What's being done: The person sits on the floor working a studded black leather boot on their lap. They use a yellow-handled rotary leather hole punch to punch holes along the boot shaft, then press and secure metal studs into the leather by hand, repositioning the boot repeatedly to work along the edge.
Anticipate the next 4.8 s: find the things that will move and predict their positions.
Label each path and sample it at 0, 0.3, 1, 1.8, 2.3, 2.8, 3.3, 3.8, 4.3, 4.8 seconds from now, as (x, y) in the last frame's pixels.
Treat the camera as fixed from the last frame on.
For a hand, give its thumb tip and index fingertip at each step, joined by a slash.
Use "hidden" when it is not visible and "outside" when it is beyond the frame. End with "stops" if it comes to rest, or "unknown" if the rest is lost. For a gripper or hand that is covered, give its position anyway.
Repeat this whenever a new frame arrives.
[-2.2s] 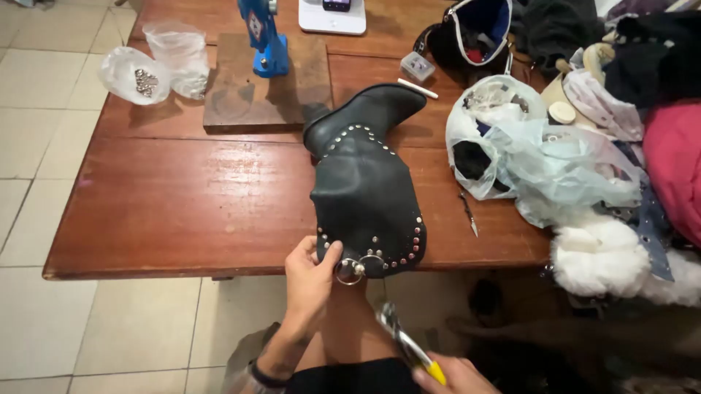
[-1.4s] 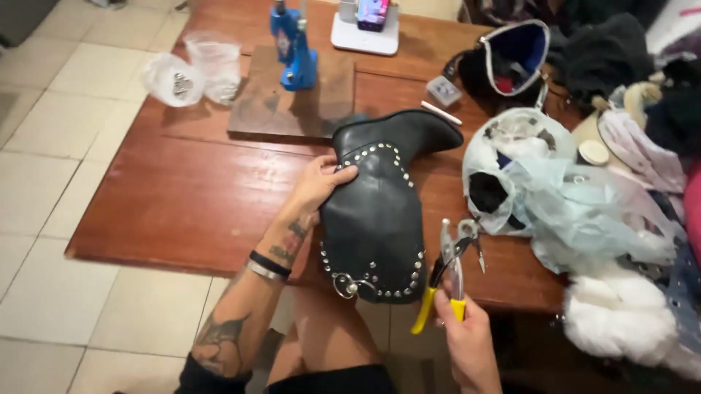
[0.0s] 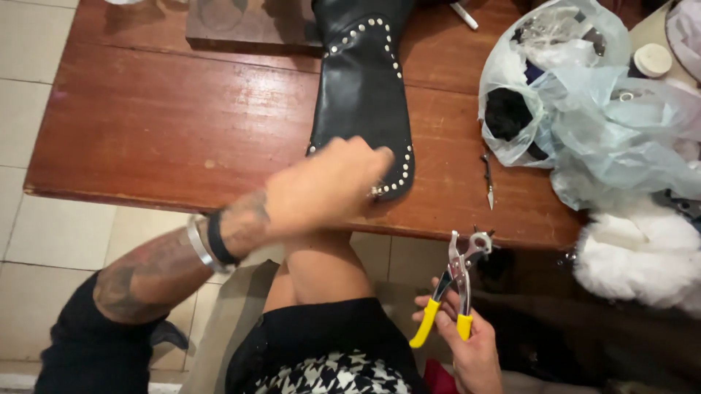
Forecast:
black studded leather boot: (361, 72) (371, 70) (360, 78) (355, 72) (347, 69) (344, 73) stops
yellow-handled rotary hole punch: (452, 287) (461, 290) (387, 298) (380, 267) (375, 255) (372, 258) (374, 270) stops
left hand: (369, 185)/(373, 174) (391, 263)/(396, 251) (347, 200)/(353, 198) (359, 196)/(355, 197) (352, 191)/(349, 186) (349, 198)/(344, 198) (354, 202)/(349, 191) stops
right hand: (439, 316)/(437, 288) (444, 320)/(441, 289) (376, 338)/(378, 312) (370, 295)/(370, 285) (364, 278)/(362, 272) (359, 276)/(358, 275) (358, 308)/(367, 280) (364, 296)/(365, 276) (362, 295)/(362, 275) (364, 297)/(368, 278)

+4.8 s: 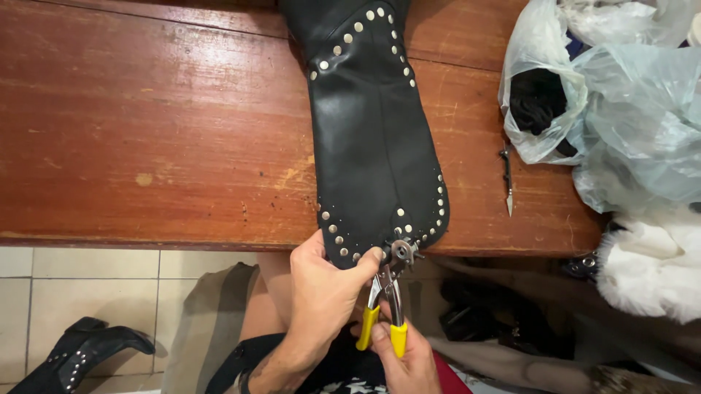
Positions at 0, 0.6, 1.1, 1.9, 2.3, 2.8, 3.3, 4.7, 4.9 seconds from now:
black studded leather boot: (361, 83) (373, 84) (371, 92) (356, 114) (357, 112) (356, 112) (362, 116) (401, 124) (401, 125)
yellow-handled rotary hole punch: (387, 295) (389, 297) (397, 307) (388, 318) (388, 314) (387, 314) (389, 318) (419, 328) (420, 333)
left hand: (377, 251)/(375, 234) (384, 255)/(376, 243) (360, 253)/(362, 243) (365, 272)/(364, 260) (368, 276)/(367, 260) (369, 276)/(369, 261) (371, 280)/(371, 264) (406, 281)/(399, 272) (411, 283)/(403, 274)
right hand: (380, 330)/(380, 302) (363, 329)/(369, 313) (384, 346)/(386, 312) (374, 351)/(372, 331) (380, 345)/(382, 321) (380, 342)/(380, 321) (374, 343)/(369, 346) (407, 371)/(411, 339) (407, 376)/(409, 344)

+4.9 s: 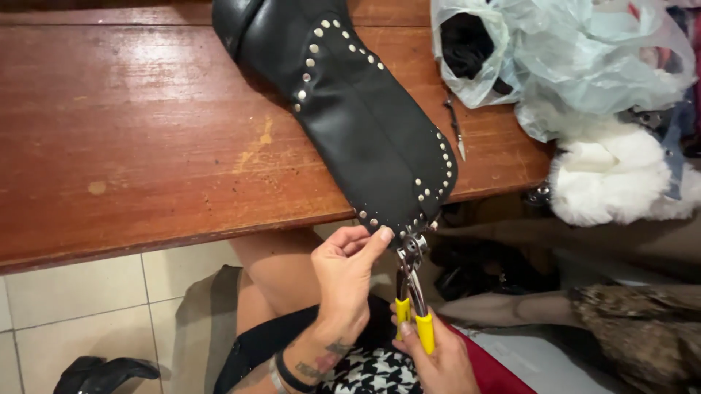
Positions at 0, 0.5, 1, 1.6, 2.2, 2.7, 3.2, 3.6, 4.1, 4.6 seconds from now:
black studded leather boot: (341, 91) (337, 99) (347, 97) (342, 102) (334, 106) (334, 108) (347, 113) (331, 124) (311, 180) (187, 164)
yellow-handled rotary hole punch: (410, 287) (404, 285) (408, 282) (395, 286) (390, 290) (398, 287) (428, 279) (417, 281) (448, 287) (380, 227)
left hand: (384, 234)/(376, 229) (385, 240)/(380, 238) (393, 235)/(391, 246) (384, 240)/(374, 252) (379, 246)/(369, 256) (376, 249)/(381, 252) (308, 171)/(356, 72) (310, 170)/(341, 105) (310, 236)/(307, 159) (222, 213)/(200, 174)
right hand: (405, 327)/(403, 300) (396, 326)/(395, 302) (400, 316)/(398, 295) (391, 315)/(389, 296) (385, 317)/(379, 306) (388, 323)/(381, 312) (419, 321)/(412, 307) (410, 325)/(402, 295) (447, 324)/(438, 296) (386, 267)/(372, 249)

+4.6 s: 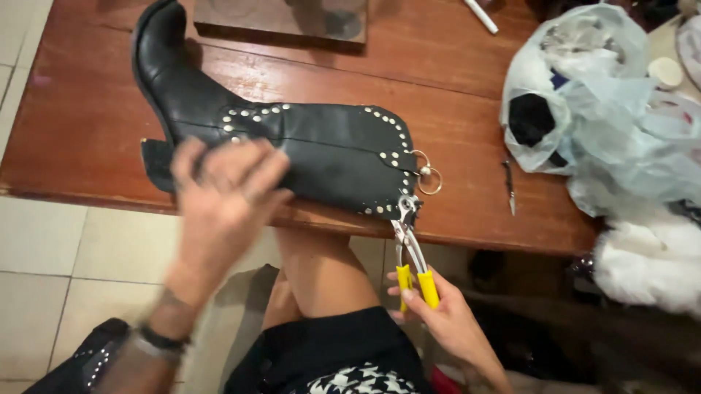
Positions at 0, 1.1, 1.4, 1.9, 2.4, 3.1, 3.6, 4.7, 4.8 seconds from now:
black studded leather boot: (274, 148) (256, 133) (257, 135) (248, 132) (255, 138) (257, 144) (260, 157) stops
yellow-handled rotary hole punch: (410, 252) (405, 262) (393, 268) (391, 273) (396, 280) (398, 276) (392, 266) (392, 277) (393, 276)
left hand: (285, 196)/(283, 158) (359, 222)/(365, 203) (357, 222)/(365, 206) (350, 224)/(361, 203) (357, 235)/(361, 215) (343, 237)/(349, 222) (340, 264)/(342, 247) (342, 255)/(345, 245) (345, 258)/(347, 247)
right hand: (407, 290)/(397, 270) (406, 294)/(397, 282) (395, 298)/(387, 281) (386, 306)/(381, 284) (389, 313)/(382, 298) (392, 313)/(388, 289) (399, 299)/(384, 289) (384, 306)/(380, 298) (384, 305)/(381, 299)

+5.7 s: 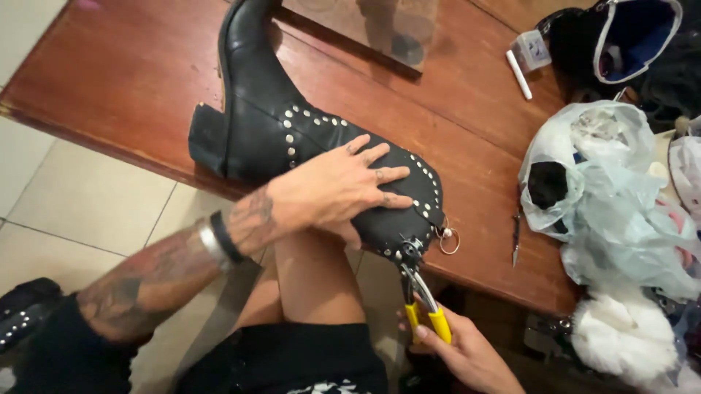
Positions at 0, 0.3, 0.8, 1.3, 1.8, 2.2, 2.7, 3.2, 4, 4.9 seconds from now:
black studded leather boot: (320, 150) (333, 141) (338, 139) (342, 124) (341, 125) (337, 125) (340, 125) (350, 113) stops
yellow-handled rotary hole punch: (417, 292) (426, 295) (439, 277) (444, 271) (442, 262) (426, 272) (434, 277) (421, 277) (425, 278) (408, 285)
left hand: (356, 241)/(410, 199) (366, 246)/(414, 200) (390, 219)/(414, 198) (391, 228)/(398, 209) (397, 225)/(398, 204) (392, 223)/(409, 159) (398, 219)/(404, 171) (399, 214)/(400, 176) (398, 220)/(401, 177) (380, 239)/(393, 226)
right hand: (419, 329)/(408, 301) (424, 327)/(417, 299) (442, 310)/(438, 287) (447, 300)/(442, 273) (447, 290)/(447, 279) (428, 301)/(417, 291) (436, 304)/(428, 291) (420, 303)/(408, 293) (424, 300)/(419, 291) (407, 309)/(392, 304)

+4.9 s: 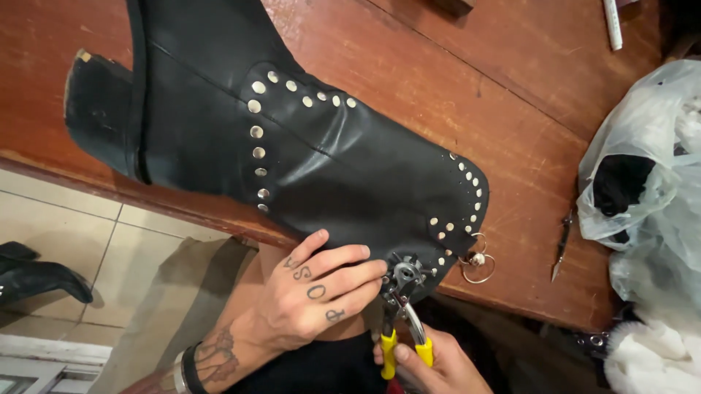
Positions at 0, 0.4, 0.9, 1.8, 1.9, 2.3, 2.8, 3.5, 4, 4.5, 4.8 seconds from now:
black studded leather boot: (312, 151) (305, 147) (275, 168) (248, 188) (250, 190) (263, 192) (228, 223) outside stops
yellow-handled rotary hole punch: (401, 317) (408, 312) (405, 312) (414, 311) (415, 311) (410, 310) (433, 372) outside stops
left hand: (358, 299)/(375, 285) (353, 282)/(371, 279) (366, 280)/(361, 250) (360, 284)/(353, 245) (361, 285)/(354, 245) (369, 286)/(363, 247) (337, 309)/(352, 254) outside outside (415, 191)/(569, 175) outside
right hand: (397, 349)/(381, 337) (404, 342)/(398, 318) (403, 336)/(399, 300) (417, 339)/(411, 317) (417, 341)/(413, 316) (389, 337)/(395, 335) outside/(418, 366) (522, 366)/(624, 348) outside (418, 321)/(376, 318) (460, 330)/(367, 377)

